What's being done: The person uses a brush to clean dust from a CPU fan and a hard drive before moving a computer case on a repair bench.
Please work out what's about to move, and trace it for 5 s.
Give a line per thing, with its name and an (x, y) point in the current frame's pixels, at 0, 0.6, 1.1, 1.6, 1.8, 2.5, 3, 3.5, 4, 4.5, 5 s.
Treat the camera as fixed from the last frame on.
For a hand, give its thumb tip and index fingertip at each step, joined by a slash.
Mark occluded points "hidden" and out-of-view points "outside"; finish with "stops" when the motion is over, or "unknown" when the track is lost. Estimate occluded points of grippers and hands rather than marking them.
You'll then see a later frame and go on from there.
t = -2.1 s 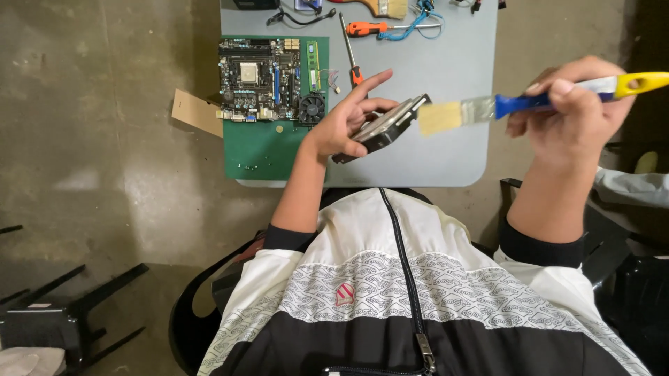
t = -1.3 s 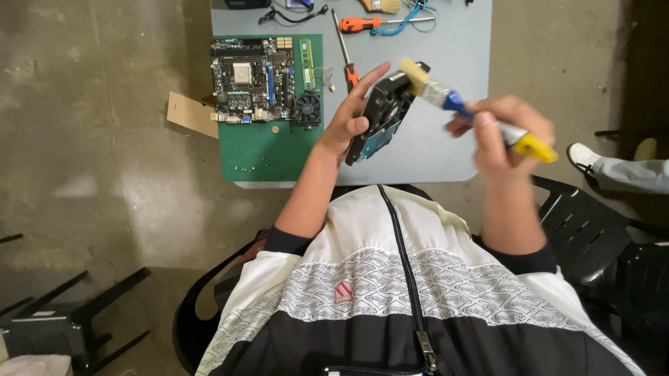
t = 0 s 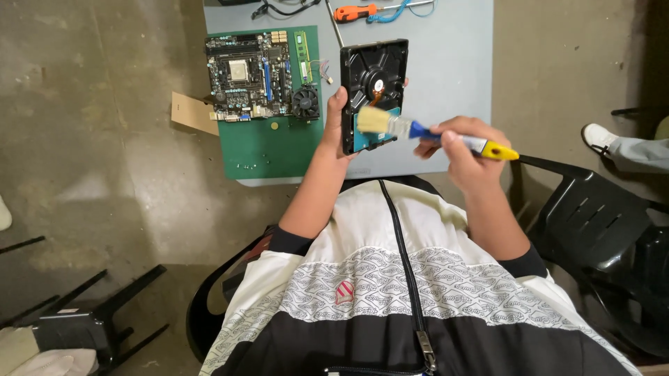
hard drive: (373, 96) (373, 97) (375, 101) (371, 106) (373, 106) (380, 101) (381, 104) (368, 114) (310, 149) stops
small paintbrush with blue and yellow handle: (434, 135) (443, 110) (452, 98) (462, 99) (452, 124) (446, 140) (436, 128) (476, 111) (454, 133) (455, 142) (417, 135)
left hand: (341, 82)/(382, 77) (340, 82)/(381, 78) (340, 88)/(380, 80) (339, 93)/(385, 74) (336, 96)/(376, 85) (350, 88)/(393, 73) (351, 88)/(394, 77) (356, 114)/(360, 88) (331, 153)/(288, 146) (328, 148)/(290, 140) (335, 142)/(297, 132)
right hand: (447, 130)/(436, 131) (451, 108)/(443, 107) (453, 96)/(443, 97) (462, 100)/(456, 100) (450, 117)/(444, 119) (444, 138)/(434, 140) (436, 120)/(431, 122) (491, 109)/(483, 110) (464, 129)/(456, 130) (463, 136)/(456, 135) (424, 140)/(417, 132)

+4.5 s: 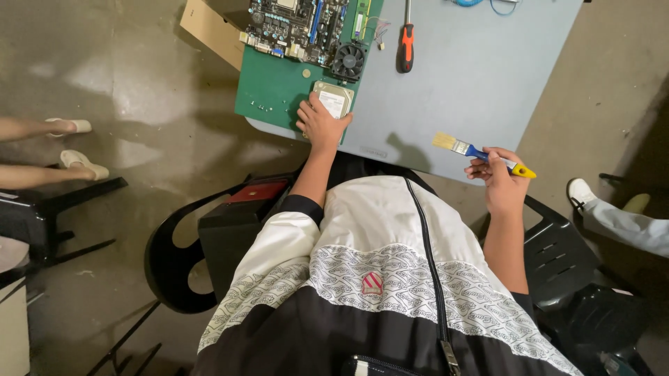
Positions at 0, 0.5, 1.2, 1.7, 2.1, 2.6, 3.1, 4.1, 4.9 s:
small paintbrush with blue and yellow handle: (483, 156) (450, 135) (455, 147) (420, 117) (387, 78) (379, 92) (407, 35) (400, 3) outside
long screwdriver with black and orange handle: (407, 23) (407, 23) (407, 23) (407, 23) (407, 23) (414, 17) outside outside outside
black computer case: (238, 228) (238, 228) (238, 228) (238, 228) (238, 228) (238, 228) (238, 228) (238, 228) (238, 271)
left hand: (348, 116)/(313, 93) (359, 113)/(324, 88) (312, 77)/(303, 72) (416, 108)/(410, 121) (391, 78)/(389, 84) (382, 93)/(376, 98) (407, 42)/(397, 58) (405, 12)/(397, 8) (284, 244)/(284, 246)
right hand: (493, 152)/(487, 149) (455, 143)/(451, 133) (461, 150)/(454, 144) (409, 139)/(415, 119) (417, 97)/(428, 69) (408, 57)/(420, 55) outside (482, 160)/(481, 146) (343, 174)/(339, 168)

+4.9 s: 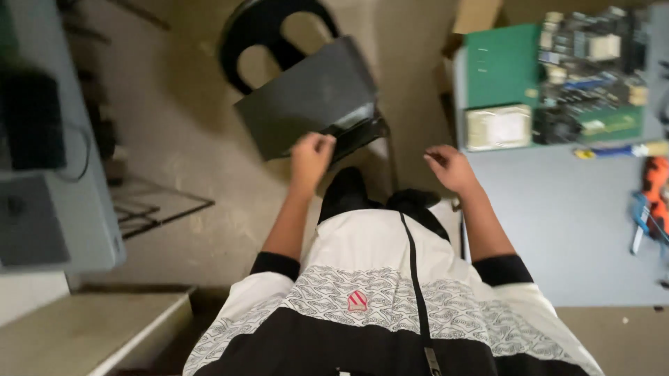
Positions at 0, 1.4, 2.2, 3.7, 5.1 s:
black computer case: (311, 104) (334, 103) outside (665, 274) outside
left hand: (332, 141)/(327, 143) (120, 119)/(193, 83) (577, 113)/(615, 102) (660, 103)/(661, 97) outside
right hand: (425, 158)/(428, 151) (433, 136)/(473, 114) outside outside (624, 368)/outside

